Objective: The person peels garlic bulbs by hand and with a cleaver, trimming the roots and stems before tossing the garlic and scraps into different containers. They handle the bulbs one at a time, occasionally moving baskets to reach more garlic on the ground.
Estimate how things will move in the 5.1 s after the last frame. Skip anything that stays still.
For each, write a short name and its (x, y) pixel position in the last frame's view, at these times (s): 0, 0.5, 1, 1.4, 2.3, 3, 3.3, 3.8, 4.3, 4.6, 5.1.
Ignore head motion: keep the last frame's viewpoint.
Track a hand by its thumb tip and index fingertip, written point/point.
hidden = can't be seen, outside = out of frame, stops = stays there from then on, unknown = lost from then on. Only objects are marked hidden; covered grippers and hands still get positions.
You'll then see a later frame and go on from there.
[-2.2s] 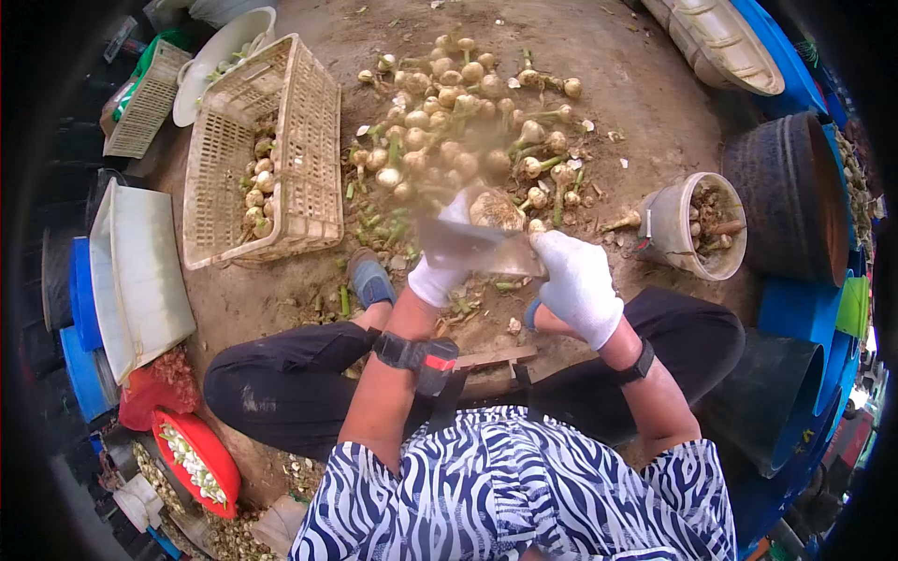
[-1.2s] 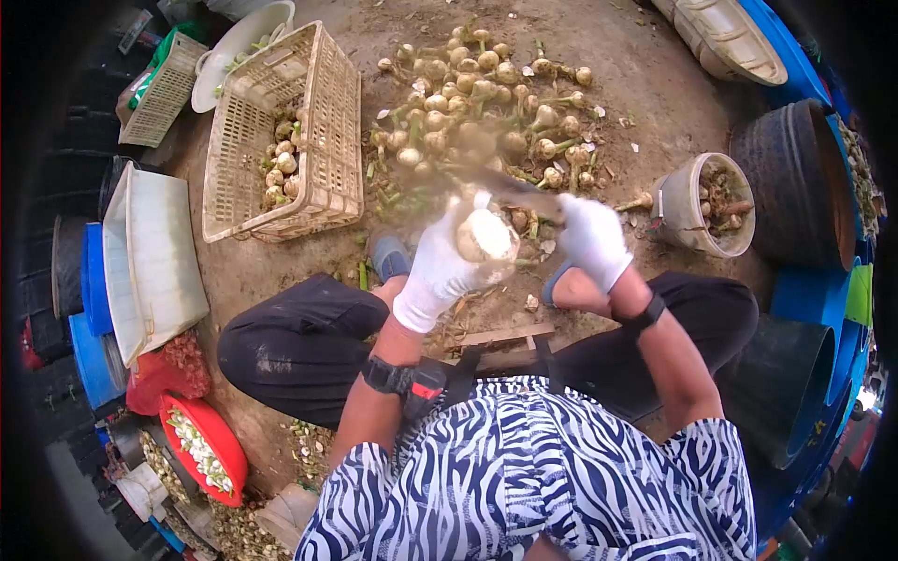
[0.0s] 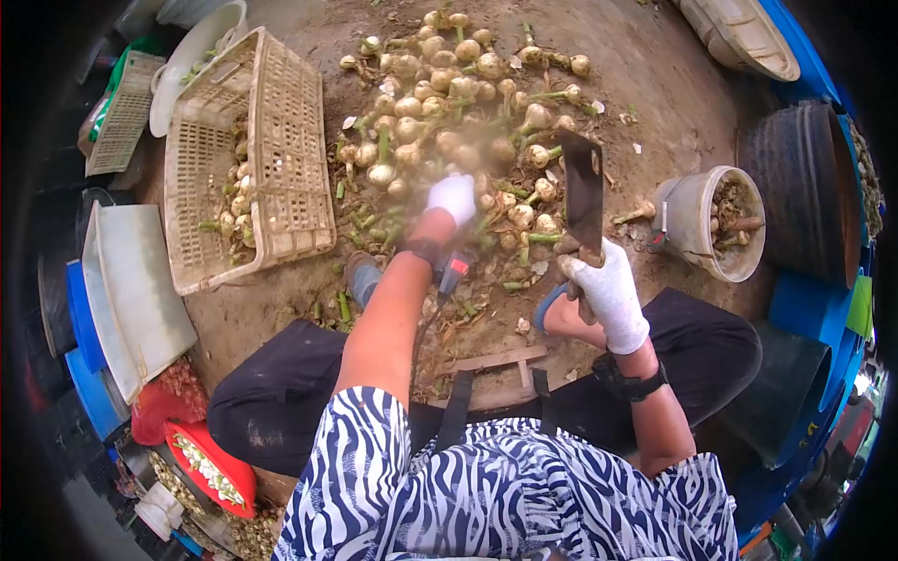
steel cleaver: (582, 194) (495, 258) (791, 280) (785, 281) (472, 317) (530, 231) (499, 234) (591, 187) (580, 198) (514, 270) (573, 203)
garlic bulb: hidden (509, 228) (684, 222) hidden hidden hidden hidden hidden hidden hidden hidden
garlic bulb: hidden hidden hidden hidden (491, 261) (436, 295) (419, 264) (221, 202) hidden hidden hidden
garlic bulb: hidden hidden hidden hidden hidden hidden hidden hidden (511, 192) (535, 233) (500, 311)
left hand: (466, 195)/(467, 188) (510, 254)/(509, 214) (696, 249)/(686, 194) (507, 215)/(506, 199) (507, 281)/(500, 236) (440, 315)/(445, 268) (404, 266)/(418, 231) (468, 184)/(477, 163) (524, 206)/(518, 185) (542, 264)/(542, 214) (522, 342)/(506, 283)
right hand: (566, 263)/(560, 246) (554, 287)/(551, 267) (722, 298)/(737, 277) (722, 274)/(731, 263) (543, 322)/(539, 310) (541, 286)/(542, 258) (518, 295)/(515, 271) (577, 256)/(577, 233) (578, 253)/(582, 228) (577, 298)/(571, 274) (603, 248)/(602, 238)

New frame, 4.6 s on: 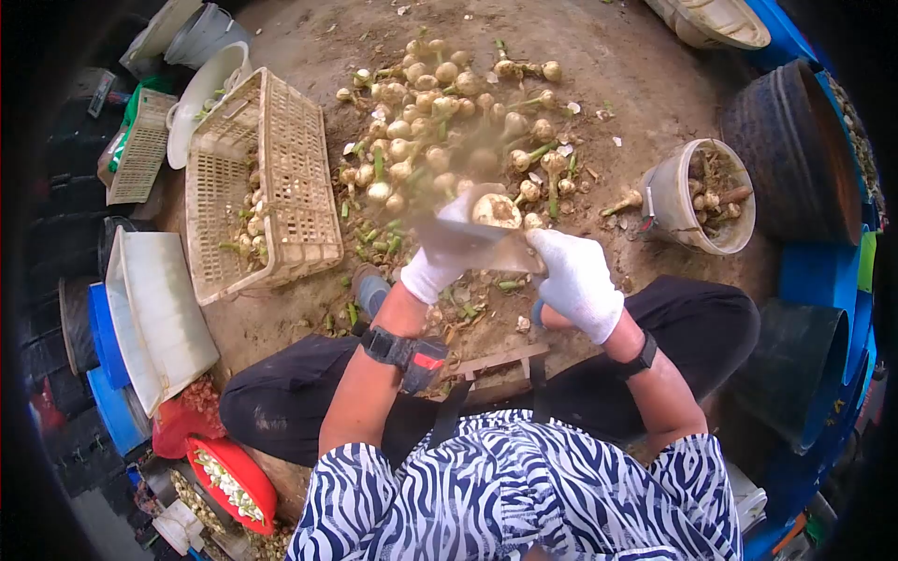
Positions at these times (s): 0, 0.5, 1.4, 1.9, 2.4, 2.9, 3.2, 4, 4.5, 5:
steel cleaver: (478, 247) (539, 189) (529, 178) (516, 190) (460, 282) (495, 226) (492, 224) (570, 167) (616, 178) (454, 167)
garlic bulb: (495, 213) (464, 281) (235, 206) hidden hidden hidden hidden hidden hidden hidden
garlic bulb: (428, 240) (428, 240) (428, 240) (432, 217) (481, 235) (453, 277) (448, 275) (239, 195) hidden hidden
garlic bulb with pale stem: (631, 199) (631, 199) (631, 199) (631, 199) (631, 199) (631, 199) (631, 199) (631, 199) (630, 198) (413, 206)
left hand: (505, 240)/(501, 197) (487, 307)/(468, 256) (391, 214)/(397, 220) (431, 217)/(427, 217) (498, 256)/(485, 208) (477, 300)/(459, 251) (472, 299)/(453, 242) (219, 223)/(241, 180) (450, 186)/(458, 184) (421, 214)/(431, 198)
right hand: (542, 267)/(531, 245) (574, 227)/(572, 218) (530, 240)/(524, 231) (529, 240)/(529, 221) (533, 286)/(526, 274) (541, 249)/(533, 239) (541, 253)/(536, 239) (559, 212)/(556, 209) (613, 203)/(618, 205) (450, 241)/(440, 229)

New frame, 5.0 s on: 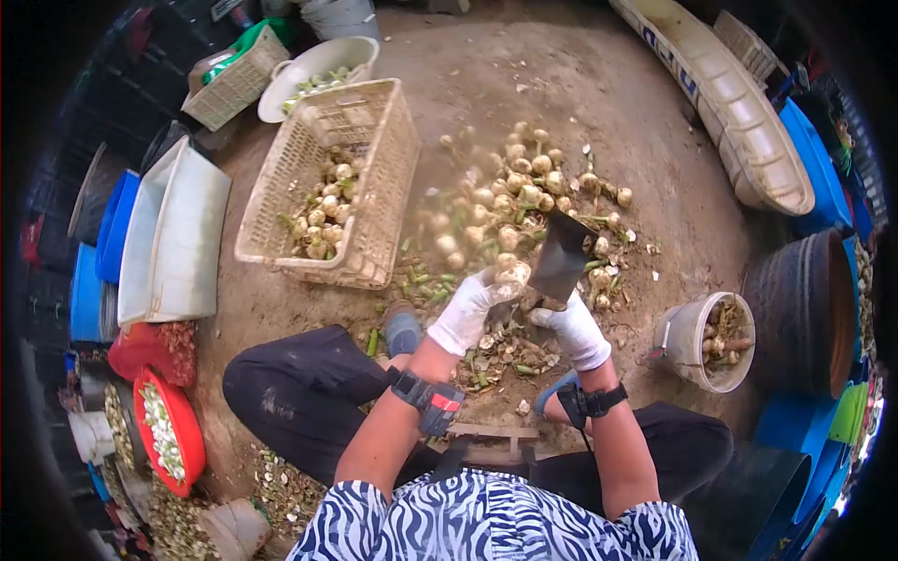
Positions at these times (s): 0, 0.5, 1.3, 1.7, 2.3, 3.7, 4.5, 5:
steel cleaver: (560, 258) (414, 390) (544, 314) (610, 294) (607, 295) (627, 291) (540, 349) (560, 328)
garlic bulb with pale stem: (511, 273) (426, 354) (480, 343) (330, 207) hidden hidden hidden hidden
garlic bulb with green stem: hidden hidden hidden hidden hidden (557, 301) (555, 323) (537, 348)
left hand: (516, 283)/(524, 273) (448, 367)/(437, 321) (497, 339)/(498, 311) (391, 222)/(414, 216) (535, 302)/(530, 285) (546, 314)/(539, 280) (559, 351)/(556, 304) (547, 371)/(548, 329)
right hand: (534, 313)/(528, 301) (487, 398)/(470, 383) (541, 370)/(542, 350) (592, 344)/(590, 332) (596, 336)/(598, 324) (612, 326)/(621, 311) (594, 380)/(583, 357) (603, 359)/(602, 354)

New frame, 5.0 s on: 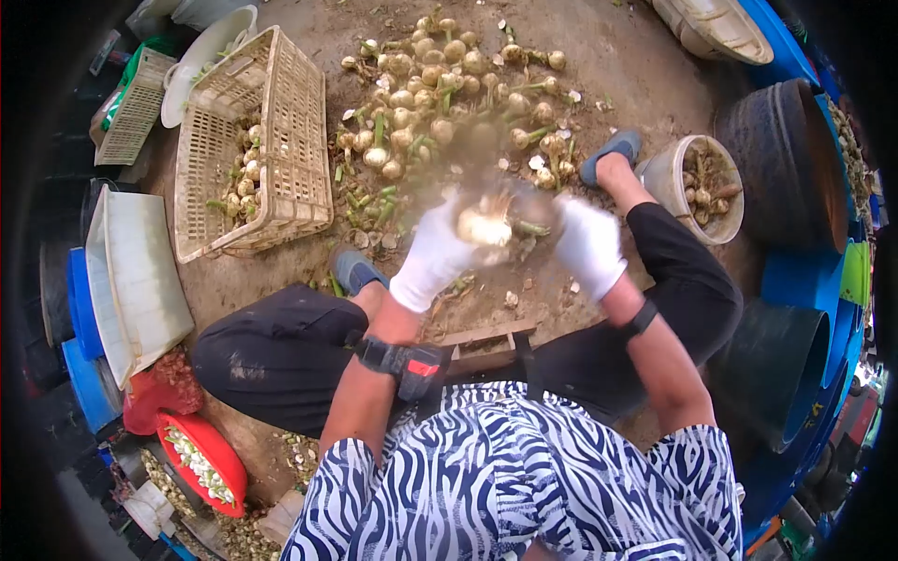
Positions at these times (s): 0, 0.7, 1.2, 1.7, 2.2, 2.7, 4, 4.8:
steel cleaver: (512, 201) (548, 176) (624, 143) (590, 167) (633, 142) (596, 151) (558, 185) (574, 193)
garlic bulb with green stem: (484, 226) (455, 211) (224, 140) hidden hidden hidden hidden hidden
garlic bulb with green stem: hidden hidden hidden hidden hidden (529, 185) (456, 213) hidden
garlic bulb with green stem: hidden hidden (585, 216) (585, 216) (585, 216) hidden hidden (571, 236)
left hand: (504, 248)/(491, 201) (469, 207)/(469, 179) (414, 153)/(416, 149) (458, 220)/(450, 206) (519, 204)/(517, 200) (529, 200)/(528, 170) (468, 201)/(467, 187) (495, 206)/(492, 192)
right hand: (573, 222)/(569, 218) (556, 228)/(555, 209) (591, 202)/(589, 194) (581, 201)/(583, 191) (604, 193)/(604, 182) (569, 191)/(565, 182) (567, 230)/(563, 218) (567, 223)/(575, 219)

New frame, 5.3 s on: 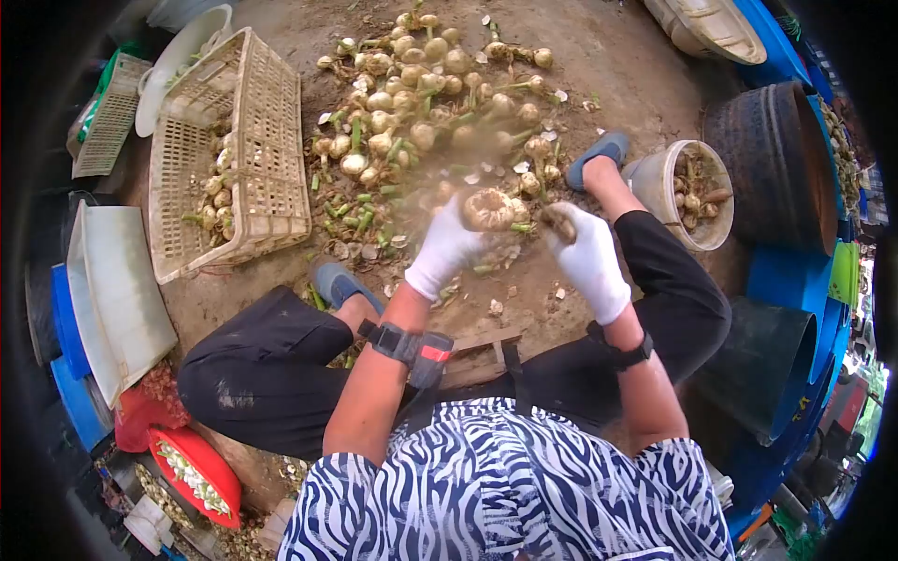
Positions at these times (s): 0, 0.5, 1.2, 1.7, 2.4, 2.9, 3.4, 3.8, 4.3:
steel cleaver: (536, 196) (469, 278) (550, 198) (479, 231) (517, 141) (475, 221) (456, 281) (516, 201) (483, 218)
garlic bulb with green stem: (487, 212) (476, 240) (468, 272) (369, 207) hidden hidden hidden hidden hidden
garlic bulb with green stem: hidden hidden hidden hidden (549, 170) (479, 195) (469, 240) (460, 263) (396, 223)
left hand: (508, 236)/(485, 189) (486, 265)/(480, 226) (484, 290)/(474, 245) (319, 200)/(349, 178) (462, 185)/(464, 178) (495, 223)/(489, 193) (479, 259)/(473, 220) (484, 287)/(464, 234) (364, 208)/(383, 189)
right hand: (546, 232)/(539, 214) (532, 272)/(528, 265) (570, 235)/(571, 220) (515, 272)/(511, 266) (520, 169)/(524, 162) (537, 232)/(527, 214) (529, 281)/(520, 271) (566, 234)/(556, 218) (512, 271)/(511, 262)

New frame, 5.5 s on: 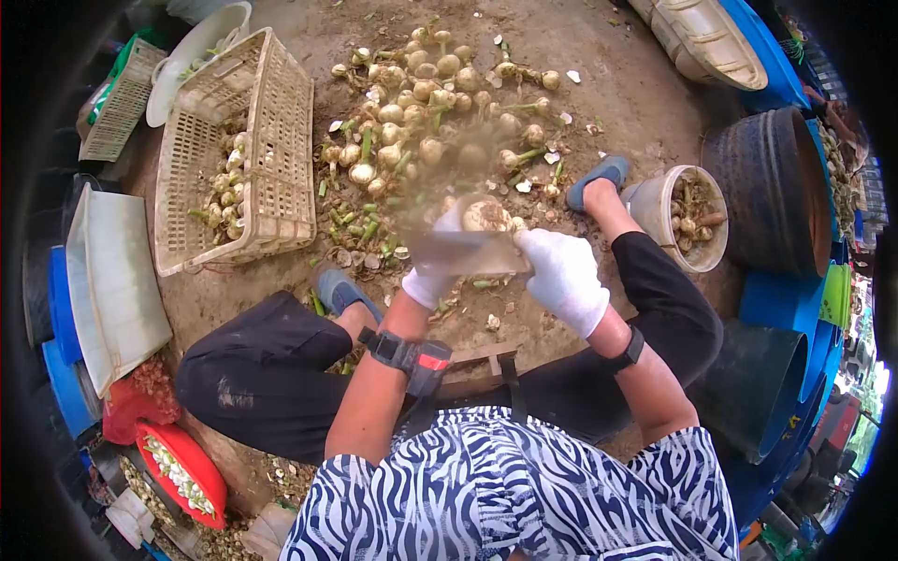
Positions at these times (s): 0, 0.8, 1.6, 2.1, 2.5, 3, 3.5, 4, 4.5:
steel cleaver: (470, 252) (467, 282) (527, 210) (491, 215) (523, 202) (447, 301) (460, 287) (469, 282) (500, 230)
garlic bulb with green stem: (485, 217) (473, 250) (227, 199) hidden hidden hidden hidden hidden hidden
garlic bulb with green stem: hidden hidden (479, 240) (484, 239) (473, 229) (465, 253) (461, 256) (464, 259) (436, 259)
left hand: (500, 241)/(486, 198) (491, 287)/(473, 238) (227, 205)/(266, 170) (428, 238)/(429, 229) (489, 250)/(475, 210) (479, 270)/(467, 230) (476, 288)/(462, 242) (483, 297)/(464, 246) (427, 251)/(432, 232)
right hand: (535, 262)/(525, 249) (538, 273)/(536, 270) (512, 255)/(510, 248) (497, 239)/(499, 234) (499, 245)/(490, 237) (521, 302)/(504, 286) (530, 294)/(519, 279) (536, 283)/(527, 271) (511, 272)/(508, 260)

